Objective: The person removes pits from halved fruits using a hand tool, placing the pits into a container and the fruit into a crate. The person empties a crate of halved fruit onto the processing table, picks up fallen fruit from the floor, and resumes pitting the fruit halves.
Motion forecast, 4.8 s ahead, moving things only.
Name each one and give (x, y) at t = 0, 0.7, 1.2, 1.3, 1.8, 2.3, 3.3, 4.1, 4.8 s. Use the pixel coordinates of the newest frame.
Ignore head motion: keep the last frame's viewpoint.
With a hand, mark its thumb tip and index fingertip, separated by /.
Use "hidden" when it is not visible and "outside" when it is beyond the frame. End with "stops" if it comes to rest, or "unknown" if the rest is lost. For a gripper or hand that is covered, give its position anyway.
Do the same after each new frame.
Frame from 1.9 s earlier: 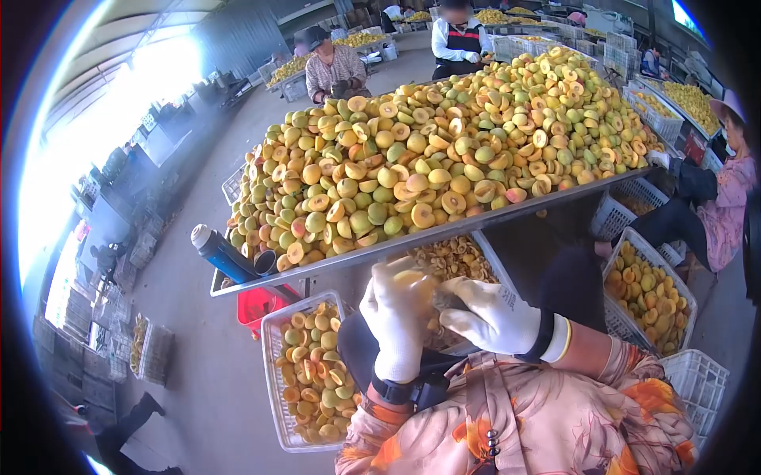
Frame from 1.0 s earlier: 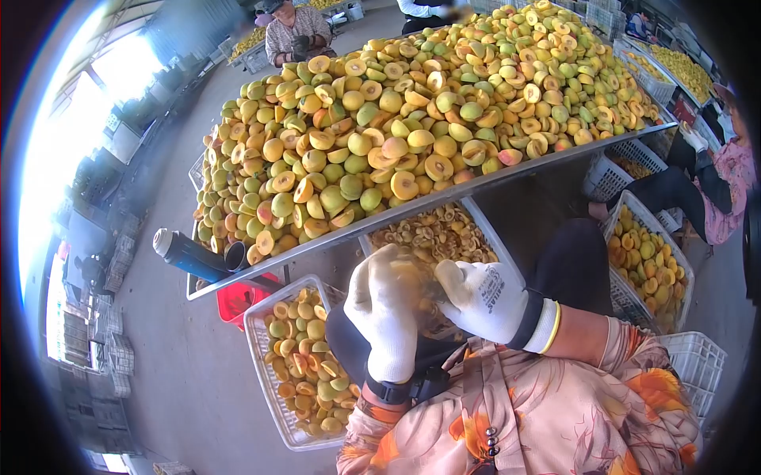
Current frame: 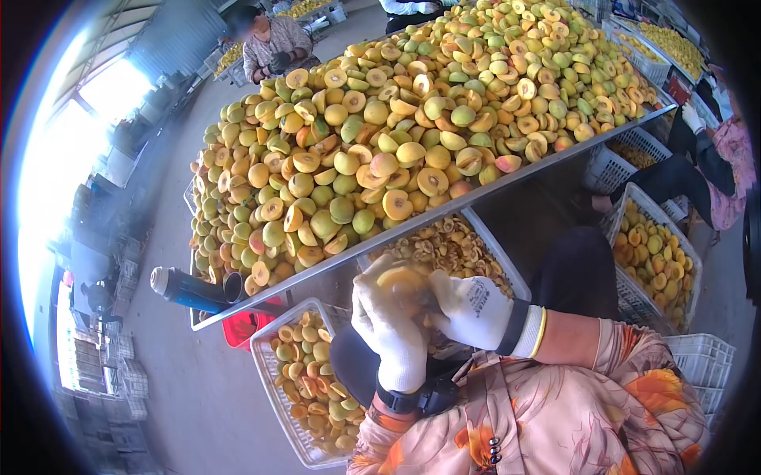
metal pitting tool with dark handle: (430, 304) (435, 299) (450, 290) (450, 287) (446, 295) (447, 291) (437, 315) (455, 294) (439, 270)
yellow peach half: (402, 283) (409, 267) (424, 262) (421, 262) (419, 271) (424, 268) (416, 282) hidden hidden
orange-yellow peach half: (397, 204) (397, 204) (397, 204) (397, 204) (397, 204) (397, 204) (397, 204) (397, 204) (399, 246)
left hand: (353, 281)/(386, 263) (378, 247)/(399, 245) (408, 243)/(419, 241) (397, 242)/(418, 240) (389, 251)/(416, 249) (385, 249)/(416, 244) (376, 254)/(414, 250) (361, 245)/(340, 234) (398, 234)/(403, 221)
right hand: (428, 313)/(431, 294) (426, 312)/(418, 307) (453, 307)/(437, 282) (455, 319)/(448, 300) (450, 326)/(435, 305) (452, 315)/(433, 290) (442, 348)/(446, 345) (477, 301)/(471, 293) (442, 290)/(446, 267)

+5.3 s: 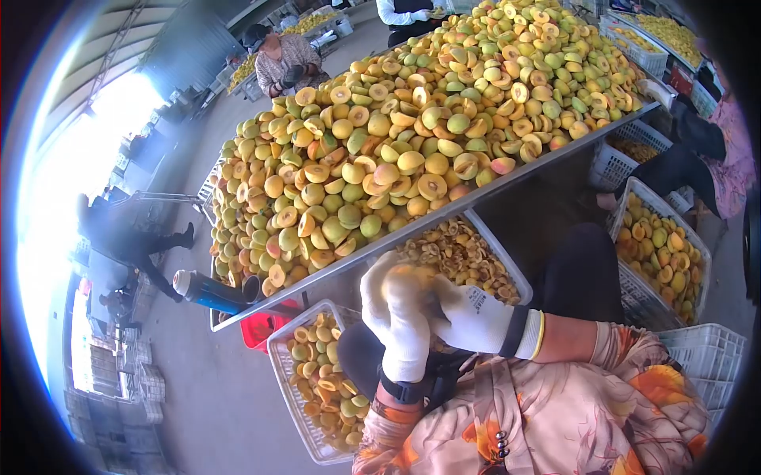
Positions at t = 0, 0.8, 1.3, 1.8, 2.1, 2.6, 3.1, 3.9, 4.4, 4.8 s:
metal pitting tool with dark handle: (435, 309) (435, 305) (439, 306) (458, 305) (444, 280) hidden hidden (423, 304) (425, 311) (435, 317)
orange-yellow peach half: (407, 280) (417, 268) (423, 269) hidden hidden hidden hidden hidden hidden hidden
orange-yellow peach half: (432, 186) (432, 186) (432, 186) (432, 186) (432, 186) (436, 184) (392, 225) (391, 294) (395, 298) (408, 287)
left hand: (392, 278)/(394, 259) (383, 260)/(408, 240) (391, 255)/(428, 247) (298, 364)/(285, 364) (342, 245)/(333, 244) (447, 192)/(424, 177) (374, 219)/(394, 216) (363, 287)/(386, 280) (366, 287)/(383, 278) (381, 270)/(396, 264)
right hand: (428, 317)/(424, 293) (424, 321)/(410, 300) (446, 341)/(452, 338) (465, 307)/(467, 301) (440, 288)/(444, 277) (497, 326)/(498, 303) (505, 312)/(501, 302) (434, 321)/(436, 301) (437, 324)/(436, 305) (431, 332)/(424, 319)

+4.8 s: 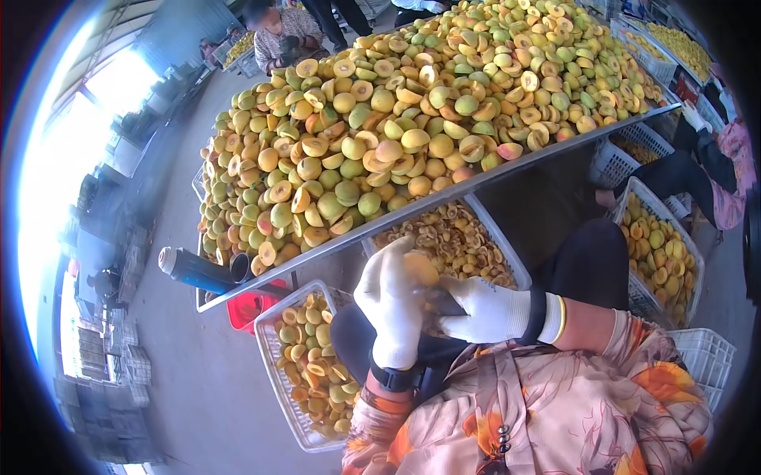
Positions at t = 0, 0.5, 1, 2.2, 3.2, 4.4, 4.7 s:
metal pitting tool with dark handle: (442, 303) (451, 290) (441, 286) (449, 246) (457, 298) (460, 222) (450, 252)
orange-yellow peach half: (417, 270) (435, 251) (383, 264) hidden hidden hidden hidden
pink-blushed peach half: (389, 151) (389, 151) (389, 151) (416, 227) (443, 260) hidden hidden
yellow peach half: hidden hidden hidden hidden hidden (395, 176) (427, 217)
left hand: (390, 249)/(404, 244) (407, 228)/(434, 223) (364, 253)/(379, 247) (392, 208)/(413, 201) (427, 240)/(444, 232) (402, 169)/(400, 169) (406, 209)/(416, 198)
right hand: (438, 319)/(431, 305) (460, 322)/(460, 319) (463, 322)/(458, 318) (448, 263)/(455, 242) (456, 327)/(437, 312) (458, 242)/(457, 217) (444, 268)/(443, 238)

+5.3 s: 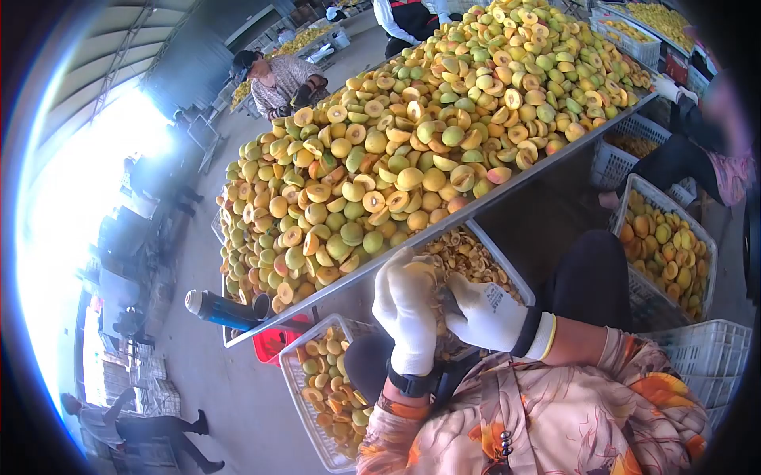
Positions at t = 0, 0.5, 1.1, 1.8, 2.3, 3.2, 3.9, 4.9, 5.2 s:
metal pitting tool with dark handle: (446, 299) (447, 307) (465, 300) (454, 251) (439, 299) (440, 316) (460, 289) (434, 309) (437, 316)
yellow peach half: (409, 179) (409, 179) (409, 179) (397, 217) (415, 273) (363, 302) hidden hidden hidden
left hand: (389, 269)/(407, 254) (403, 261)/(421, 250) (338, 290)/(324, 285) (394, 213)/(398, 204) (388, 273)/(403, 257) (344, 288)/(358, 281) (385, 236)/(367, 231) (384, 289)/(397, 270) (394, 293)/(401, 276)
right hand: (447, 314)/(444, 291) (447, 333)/(435, 322) (474, 309)/(476, 300) (454, 269)/(455, 251) (438, 314)/(436, 294) (449, 343)/(448, 341) (463, 295)/(464, 287) (434, 324)/(437, 304) (442, 336)/(437, 312)

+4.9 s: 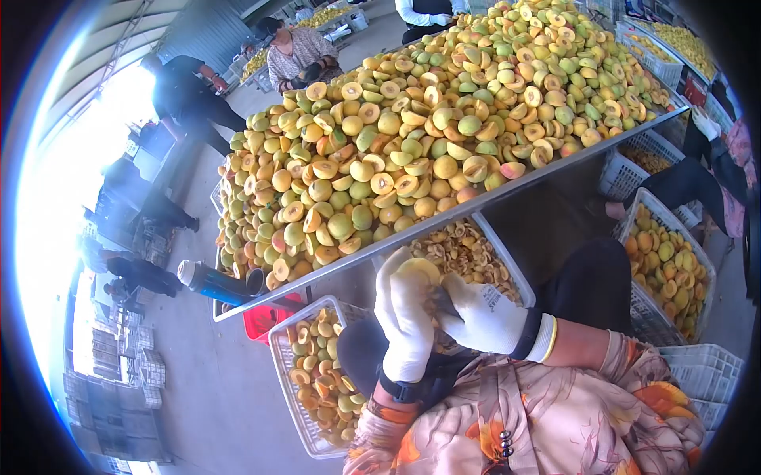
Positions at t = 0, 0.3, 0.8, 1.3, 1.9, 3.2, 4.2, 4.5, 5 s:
metal pitting tool with dark handle: (440, 300) (443, 308) (452, 307) (449, 308) (446, 300) (461, 266) (436, 325) (447, 314) (459, 306)
yellow peach half: hidden hidden hidden hidden hidden (354, 239) (412, 294) (425, 282) hidden
left hand: (392, 274)/(405, 255) (402, 279)/(410, 262) (417, 268)/(430, 261) (407, 266)/(419, 259) (397, 246)/(436, 247) (357, 239)/(349, 249) (387, 282)/(412, 270) (407, 269)/(425, 260) (325, 307)/(328, 304)
right hand: (439, 316)/(443, 295) (445, 329)/(442, 303) (456, 334)/(447, 316) (448, 337)/(440, 327) (449, 330)/(449, 326) (468, 276)/(472, 266) (427, 341)/(417, 320) (441, 343)/(442, 340) (470, 327)/(473, 319)

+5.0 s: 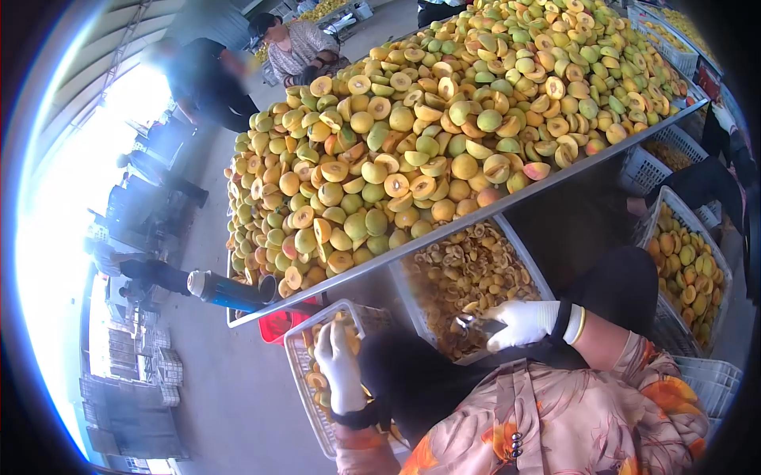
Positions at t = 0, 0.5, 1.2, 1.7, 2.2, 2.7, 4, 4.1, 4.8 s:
metal pitting tool with dark handle: (480, 324) (492, 302) (496, 277) (450, 321) (453, 354) (463, 339) (500, 299) (492, 294) (493, 302)
orange-yellow peach half: (396, 185) (396, 184) (397, 198) (422, 302) (423, 332) (432, 316) hidden hidden hidden
left hand: (340, 325)/(343, 320) (407, 192)/(387, 193) (391, 193)/(392, 189) (394, 295)/(415, 281) (397, 324)/(416, 307) (395, 305)/(427, 289) (325, 328)/(319, 324) (356, 283)/(348, 276) (433, 186)/(409, 179)
right hand: (491, 347)/(494, 337) (494, 312)/(498, 300) (497, 289)/(502, 275) (452, 338)/(454, 314) (451, 372)/(452, 347) (458, 355)/(441, 334) (512, 305)/(509, 299) (501, 301)/(504, 296) (503, 308)/(503, 305)

